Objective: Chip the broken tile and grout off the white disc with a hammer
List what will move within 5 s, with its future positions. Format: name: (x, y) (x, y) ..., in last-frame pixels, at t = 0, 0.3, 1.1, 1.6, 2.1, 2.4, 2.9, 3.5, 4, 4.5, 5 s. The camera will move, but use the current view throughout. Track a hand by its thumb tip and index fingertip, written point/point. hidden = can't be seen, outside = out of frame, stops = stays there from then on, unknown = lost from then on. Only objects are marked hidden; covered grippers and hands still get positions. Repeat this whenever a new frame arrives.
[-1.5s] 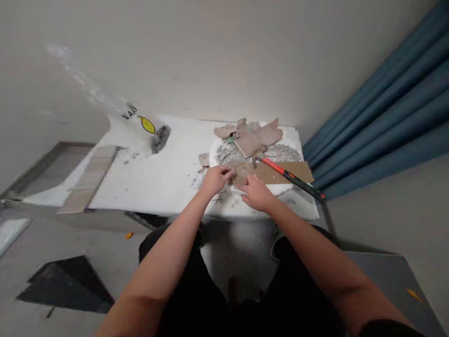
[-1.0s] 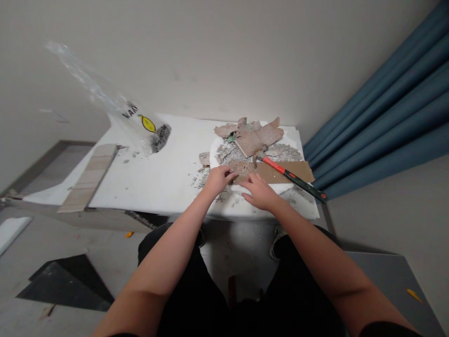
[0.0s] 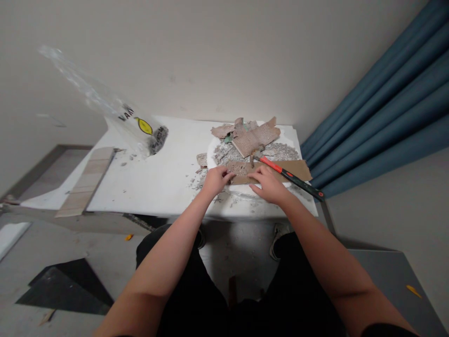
claw hammer with red and black handle: (280, 170) (280, 170) (269, 176) (263, 184) (263, 182) (262, 185) (271, 177) (273, 177) (273, 178) (272, 178) (265, 179)
left hand: (234, 174)/(229, 180) (234, 174)/(229, 180) (235, 176)/(231, 180) (236, 176)/(231, 181) (225, 176)/(226, 170) (210, 174)/(210, 169) (225, 196)/(222, 193) (219, 174)/(219, 172) (234, 173)/(233, 175) (234, 173)/(233, 175) (235, 176)/(231, 163)
right hand: (251, 184)/(248, 177) (277, 174)/(279, 168) (275, 183)/(270, 185) (265, 187)/(260, 184) (265, 187)/(260, 184) (263, 189)/(258, 186) (275, 182)/(270, 178) (274, 181)/(269, 177) (275, 182)/(269, 178) (275, 182)/(269, 178) (269, 184)/(262, 179)

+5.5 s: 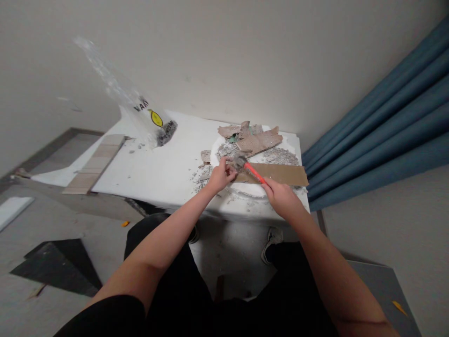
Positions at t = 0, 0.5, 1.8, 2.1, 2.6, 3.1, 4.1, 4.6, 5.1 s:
left hand: (235, 175)/(233, 163) (236, 175)/(233, 163) (236, 175)/(233, 164) (236, 175)/(233, 164) (236, 175)/(233, 164) (236, 175)/(234, 169) (234, 176)/(232, 173) (214, 168)/(215, 159) (213, 194)/(212, 194)

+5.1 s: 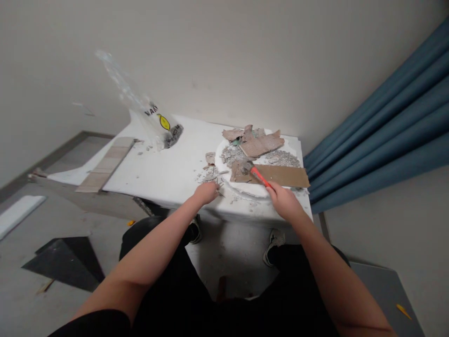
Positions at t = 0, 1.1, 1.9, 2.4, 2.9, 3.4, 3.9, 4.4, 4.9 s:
claw hammer with red and black handle: (265, 183) (277, 180) (278, 181) (278, 181) (267, 178) stops
left hand: (216, 193)/(215, 193) (221, 177)/(222, 177) (241, 171)/(235, 178) stops
right hand: (266, 187)/(263, 183) (278, 185)/(274, 181) (280, 185)/(276, 182) (279, 184)/(276, 181) (269, 183)/(264, 179) (268, 185)/(264, 181) (267, 186)/(264, 182) (268, 185)/(266, 178) (268, 185)/(265, 176)

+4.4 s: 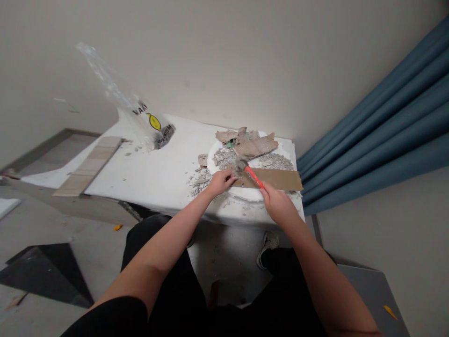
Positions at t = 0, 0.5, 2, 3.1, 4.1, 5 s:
left hand: (237, 178)/(230, 184) (237, 179)/(231, 184) (217, 175)/(219, 171) (212, 200)/(211, 203) (235, 179)/(236, 176) (236, 177)/(233, 178)

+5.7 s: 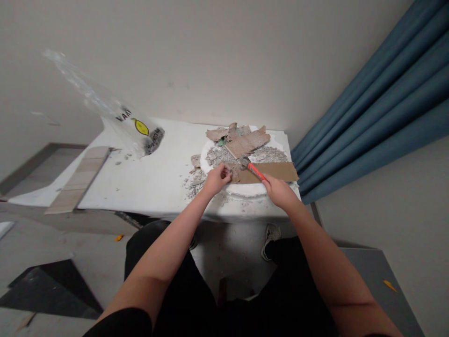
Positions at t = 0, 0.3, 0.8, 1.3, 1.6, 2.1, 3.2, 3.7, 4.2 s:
claw hammer with red and black handle: (262, 177) (263, 177) (263, 177) (255, 179) stops
right hand: (263, 181)/(258, 175) (263, 181)/(259, 175) (263, 181)/(258, 176) (261, 183)/(254, 175) (260, 184)/(255, 176) stops

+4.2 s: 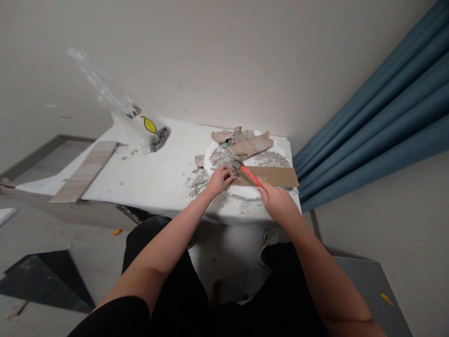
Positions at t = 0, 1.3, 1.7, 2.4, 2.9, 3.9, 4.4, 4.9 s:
claw hammer with red and black handle: (257, 183) (251, 187) (265, 181) (265, 183) (265, 182) (266, 185) (265, 185) (266, 179)
left hand: (235, 178)/(232, 179) (213, 175)/(214, 172) (206, 196)/(207, 195) (204, 194)/(206, 192) (202, 183)/(200, 179) (235, 176)/(233, 176) (235, 176)/(233, 176) (236, 177)/(236, 171)
right hand: (259, 189)/(256, 178) (254, 192)/(252, 185) (268, 184)/(262, 179) (267, 187)/(263, 182) (266, 188)/(263, 182) (267, 190)/(263, 182) (267, 190)/(263, 183) (268, 186)/(264, 178)

